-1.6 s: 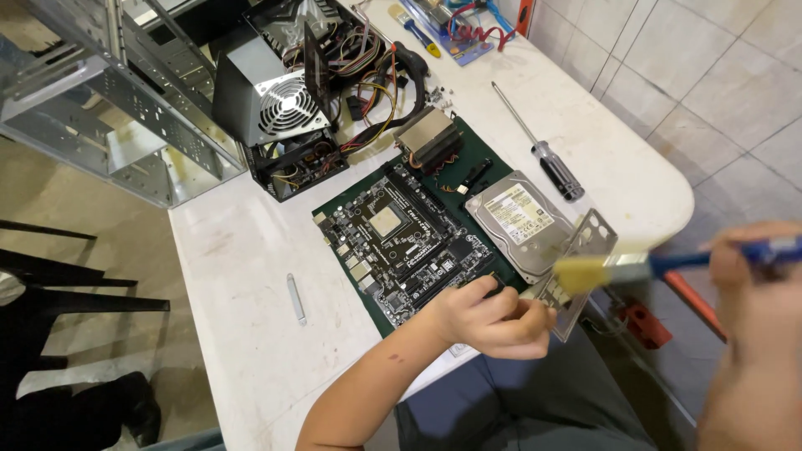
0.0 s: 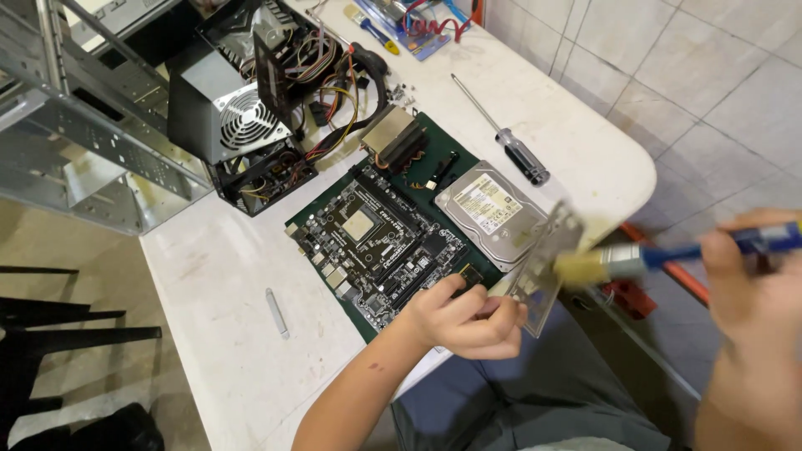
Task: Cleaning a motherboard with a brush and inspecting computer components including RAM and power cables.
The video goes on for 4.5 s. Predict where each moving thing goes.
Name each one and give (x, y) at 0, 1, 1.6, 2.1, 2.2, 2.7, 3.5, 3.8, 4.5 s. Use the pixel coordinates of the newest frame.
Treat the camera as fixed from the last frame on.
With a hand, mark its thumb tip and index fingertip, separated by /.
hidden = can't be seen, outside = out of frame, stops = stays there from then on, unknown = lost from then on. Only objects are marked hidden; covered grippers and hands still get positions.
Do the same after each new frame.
blue-handled paintbrush: (683, 252) (637, 276) (648, 270) (685, 211) (692, 219) (666, 247) (701, 189) (635, 148) (564, 177)
metal I/O shield plate: (545, 268) (547, 266) (554, 268) (564, 287) (567, 286) (555, 279) (319, 229) (312, 231) (316, 240)
left hand: (518, 306)/(500, 327) (520, 307)/(504, 326) (528, 308)/(509, 328) (533, 317)/(516, 336) (535, 317)/(515, 337) (527, 314)/(510, 336) (280, 274)/(286, 288) (291, 276)/(294, 281) (308, 285)/(309, 298)
right hand: (717, 233)/(732, 230) (652, 268)/(666, 274) (715, 291)/(689, 284) (707, 187)/(723, 193) (703, 207)/(726, 210) (680, 229)/(692, 235) (741, 183)/(725, 189) (670, 166)/(656, 156) (596, 213)/(562, 181)

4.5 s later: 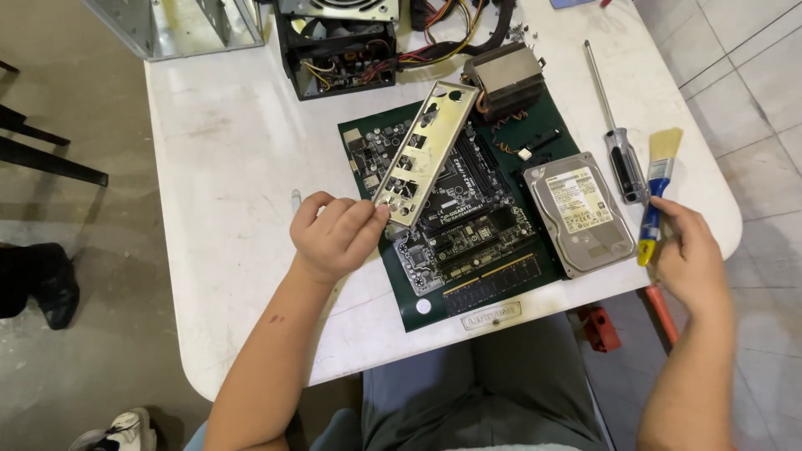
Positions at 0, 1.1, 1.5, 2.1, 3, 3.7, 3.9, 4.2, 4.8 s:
blue-handled paintbrush: (655, 198) (667, 201) (667, 201) (667, 201) (667, 201) (667, 201) (667, 201) (684, 223) (791, 332)
metal I/O shield plate: (425, 153) (550, 330) (585, 330) (570, 329) (523, 292) (517, 288) stops
black RAM stick: (493, 283) (493, 283) (493, 283) (496, 286) (463, 282) (471, 273) (499, 282) (571, 258) (688, 229)
left hand: (381, 201)/(378, 215) (485, 319)/(476, 321) (395, 276)/(394, 271) (466, 313)/(450, 292) (432, 316)/(399, 300) (435, 309)/(404, 298) (452, 312)/(422, 302) (522, 282)/(506, 259) (666, 244)/(636, 224)
right hand: (678, 246)/(655, 201) (585, 376)/(566, 302) (604, 365)/(609, 302) (577, 360)/(585, 310) (523, 311)/(533, 264) (543, 297)/(548, 256) (659, 252)/(683, 238) (706, 272)/(727, 270) outside

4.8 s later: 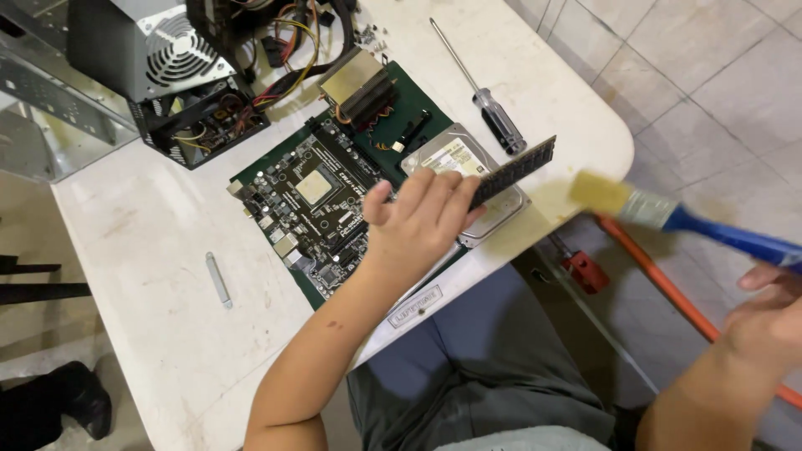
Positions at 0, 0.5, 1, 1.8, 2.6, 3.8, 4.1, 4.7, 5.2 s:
blue-handled paintbrush: (708, 227) (701, 205) (698, 213) (701, 263) (659, 233) (650, 301) (672, 253) (690, 247) (637, 162)
black RAM stick: (504, 178) (525, 194) (530, 209) (565, 196) (568, 221) (530, 236) (531, 239) (532, 234) (426, 196)
left hand: (486, 199)/(467, 188) (500, 214)/(486, 203) (504, 220)/(492, 213) (502, 229)/(489, 205) (523, 266)/(500, 199) (492, 234)/(491, 241) (498, 236)/(498, 244) (494, 232)/(493, 240) (371, 215)/(378, 212)
right hand: outside/(778, 266) outside/(779, 218) outside/(782, 219) (726, 277)/(719, 255) (591, 214)/(592, 224) (769, 295)/(757, 311) outside/(763, 255) outside (708, 191)/(692, 187)

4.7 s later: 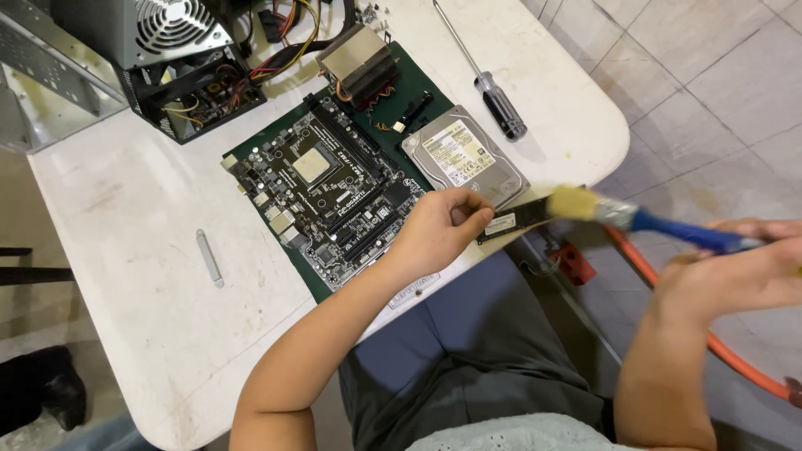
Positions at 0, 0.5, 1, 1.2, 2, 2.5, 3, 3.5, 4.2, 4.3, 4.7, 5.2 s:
blue-handled paintbrush: (677, 229) (628, 149) (559, 149) (551, 148) stops
black RAM stick: (526, 215) (424, 174) (368, 267) (342, 255) (449, 155) (455, 158) stops
left hand: (489, 212)/(488, 221) (367, 191)/(374, 189) (317, 288)/(325, 290) (295, 285)/(303, 284) (406, 157)/(410, 167) (412, 164)/(414, 167) (350, 188)/(347, 170) (252, 221)/(240, 200) (291, 260)/(269, 215) (290, 259)/(269, 212) (293, 253)/(276, 230) (286, 248)/(278, 246)
right hand: outside/(782, 240) (695, 176)/(679, 174) (578, 186)/(586, 170) (570, 191)/(583, 166) (561, 201)/(570, 183) (570, 198)/(577, 181) (565, 201)/(572, 184) (522, 230)/(523, 208) (515, 248)/(514, 214) (519, 248)/(514, 213) (523, 245)/(519, 210) (503, 252)/(500, 240)

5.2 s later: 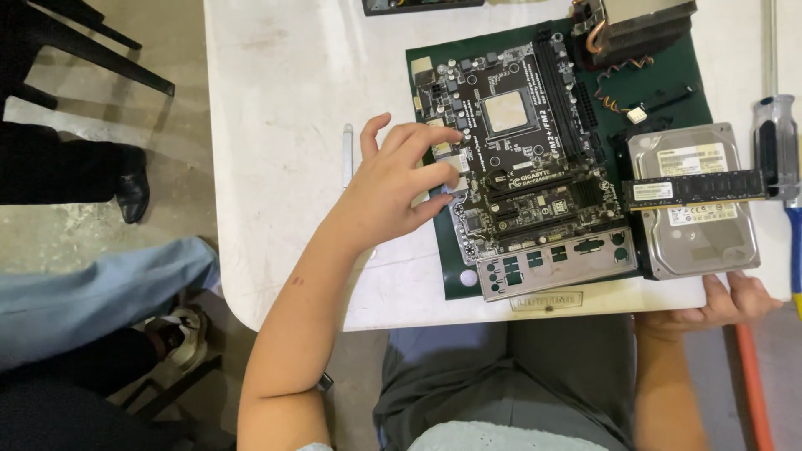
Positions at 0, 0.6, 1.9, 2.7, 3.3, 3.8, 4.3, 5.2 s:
small silver metal strip: (347, 153) (347, 153) (342, 152) (318, 95) (330, 96) (331, 100) (336, 101) (362, 106)
left hand: (446, 193)/(446, 189) (447, 193)/(442, 182) (355, 179)/(339, 123) (283, 105)/(331, 73) (296, 101)/(341, 65) (288, 103)/(354, 81) (300, 100)/(355, 78) (324, 100)/(366, 100)
right hand: (673, 314)/(700, 310) (692, 313)/(708, 275) (660, 296)/(699, 276) (646, 308)/(703, 275) (648, 297)/(701, 290) (664, 307)/(705, 276) (658, 302)/(702, 277) (661, 298)/(704, 279)

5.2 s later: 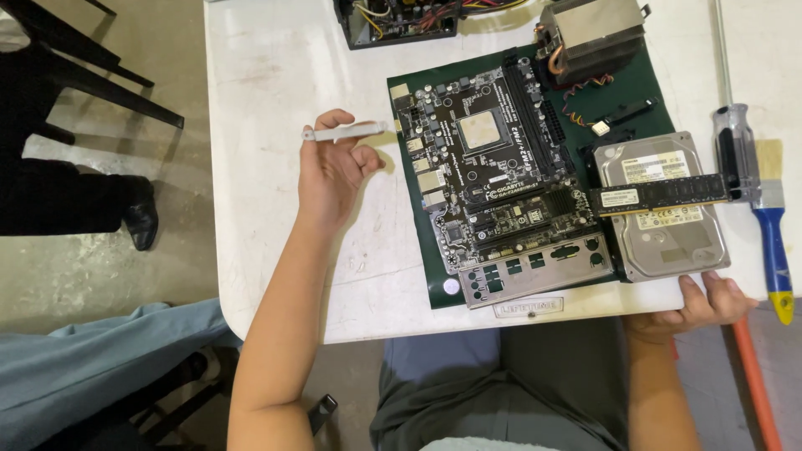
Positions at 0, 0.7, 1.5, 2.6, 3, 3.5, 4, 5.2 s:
small silver metal strip: (345, 132) (361, 125) (366, 143) (388, 149) (397, 146) (636, 173) (660, 289) (602, 90)
left hand: (309, 128)/(348, 126) (330, 134)/(346, 134) (333, 144)/(372, 126) (387, 154)/(384, 115) (398, 158)/(399, 142) (632, 188)/(667, 167) (728, 310)/(709, 302) (344, 130)/(326, 98)
right hand: (641, 303)/(682, 282) (650, 304)/(681, 286) (663, 307)/(687, 286) (682, 323)/(690, 282) (673, 315)/(684, 281) (776, 284)/(793, 274) (683, 315)/(696, 289) (640, 29)/(646, 15)

